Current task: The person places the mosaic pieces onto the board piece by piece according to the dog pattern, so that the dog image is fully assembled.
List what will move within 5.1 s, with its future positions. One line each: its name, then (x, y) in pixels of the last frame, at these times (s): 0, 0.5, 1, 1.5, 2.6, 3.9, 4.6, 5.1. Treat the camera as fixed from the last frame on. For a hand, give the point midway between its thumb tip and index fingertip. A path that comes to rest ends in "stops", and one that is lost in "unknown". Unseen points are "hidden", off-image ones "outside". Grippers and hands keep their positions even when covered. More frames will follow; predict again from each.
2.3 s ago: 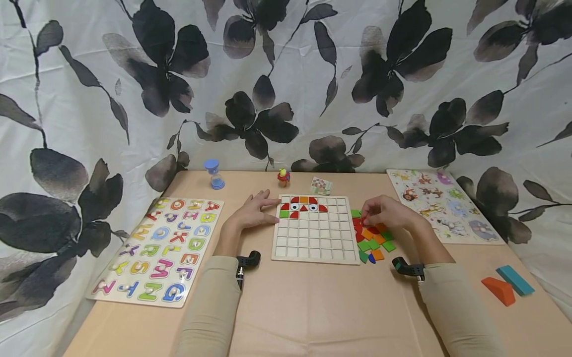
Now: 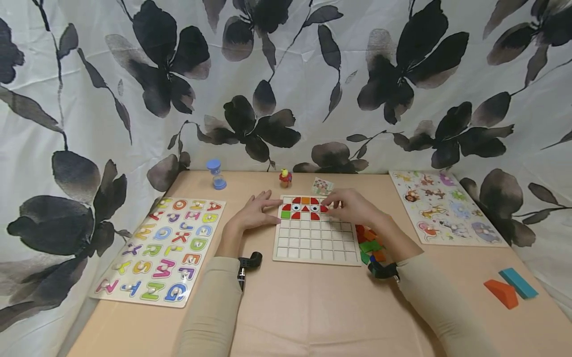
green square mosaic tile: (391, 248) (391, 248) (391, 248) (390, 245) (326, 217) stops
red rounded mosaic tile: (359, 223) (359, 223) (359, 223) (359, 223) (359, 223) (359, 223) (359, 222) (325, 210)
right hand: (323, 211) (385, 237) (391, 250) (391, 244) (325, 215) (359, 219) (359, 225) (326, 209)

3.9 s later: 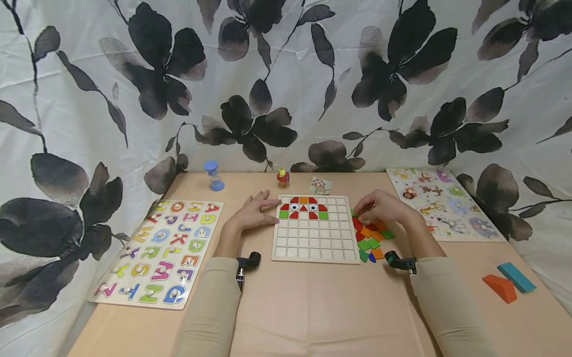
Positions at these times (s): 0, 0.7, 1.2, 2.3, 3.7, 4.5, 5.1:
red rounded mosaic tile: (357, 221) (356, 219) (322, 208) (282, 223) stops
red rounded mosaic tile: (358, 227) (358, 227) (358, 227) (358, 227) (359, 228) (327, 211) (292, 220)
right hand: (356, 217) (356, 222) (322, 207) (279, 224) (358, 228) (328, 210) (290, 222)

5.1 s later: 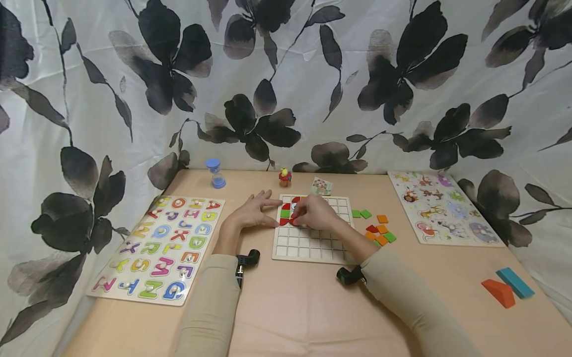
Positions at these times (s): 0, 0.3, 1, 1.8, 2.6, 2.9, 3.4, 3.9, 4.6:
orange square mosaic tile: (382, 219) (382, 219) (382, 219) (382, 220) (345, 209) (313, 218) (305, 223) stops
right hand: (292, 221) (292, 223) (324, 214) (382, 219) (346, 212) (313, 221) (303, 227) (304, 226) (362, 206)

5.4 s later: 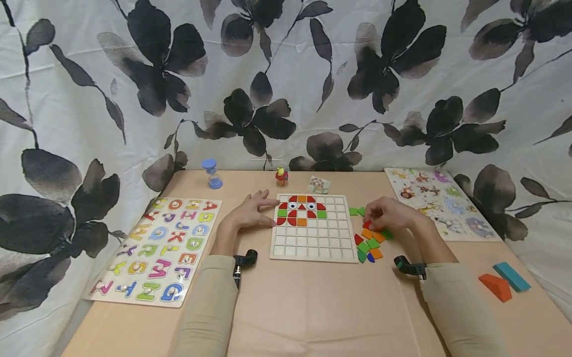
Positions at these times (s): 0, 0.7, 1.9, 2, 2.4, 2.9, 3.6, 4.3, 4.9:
red rounded mosaic tile: (368, 225) (320, 214) (311, 221) stops
red rounded mosaic tile: (358, 239) (358, 239) (358, 239) (358, 239) (358, 239) (358, 239) (336, 218) (322, 222) (321, 222)
right hand: (366, 225) (318, 212) (309, 220) (314, 218) (347, 226) (355, 240) (335, 217) (319, 221) (317, 225)

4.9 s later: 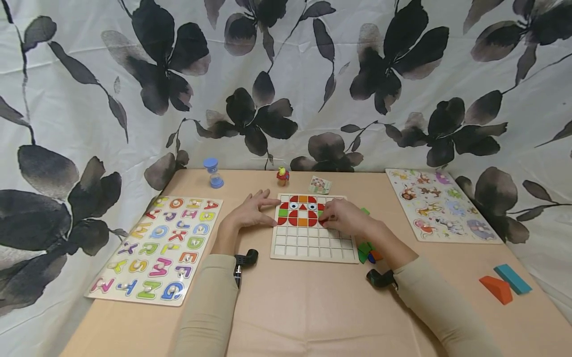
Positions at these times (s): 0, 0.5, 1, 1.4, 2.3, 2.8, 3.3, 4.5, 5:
green square mosaic tile: (388, 235) (388, 235) (388, 235) (389, 237) (352, 214) (303, 223) (302, 230) stops
right hand: (319, 225) (339, 213) (386, 236) (387, 240) (353, 214) (302, 222) (298, 230) (361, 213) (377, 228)

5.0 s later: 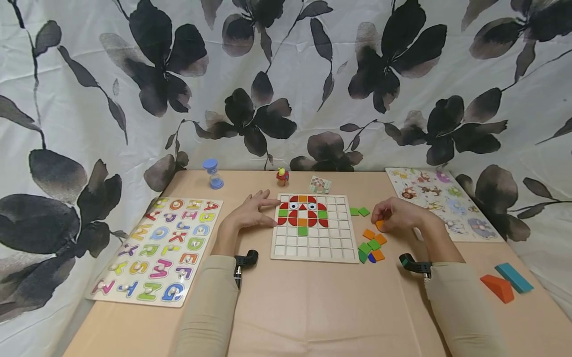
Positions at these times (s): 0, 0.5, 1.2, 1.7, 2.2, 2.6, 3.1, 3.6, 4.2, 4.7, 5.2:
orange square mosaic tile: (380, 225) (363, 211) (313, 228) stops
orange square mosaic tile: (369, 234) (369, 234) (369, 234) (369, 234) (369, 234) (369, 234) (370, 233) (352, 215) (323, 226) (323, 232) (323, 232)
right hand: (377, 227) (361, 210) (312, 227) (309, 232) (333, 218) (366, 226) (367, 236) (350, 215) (321, 225) (320, 230) (321, 232)

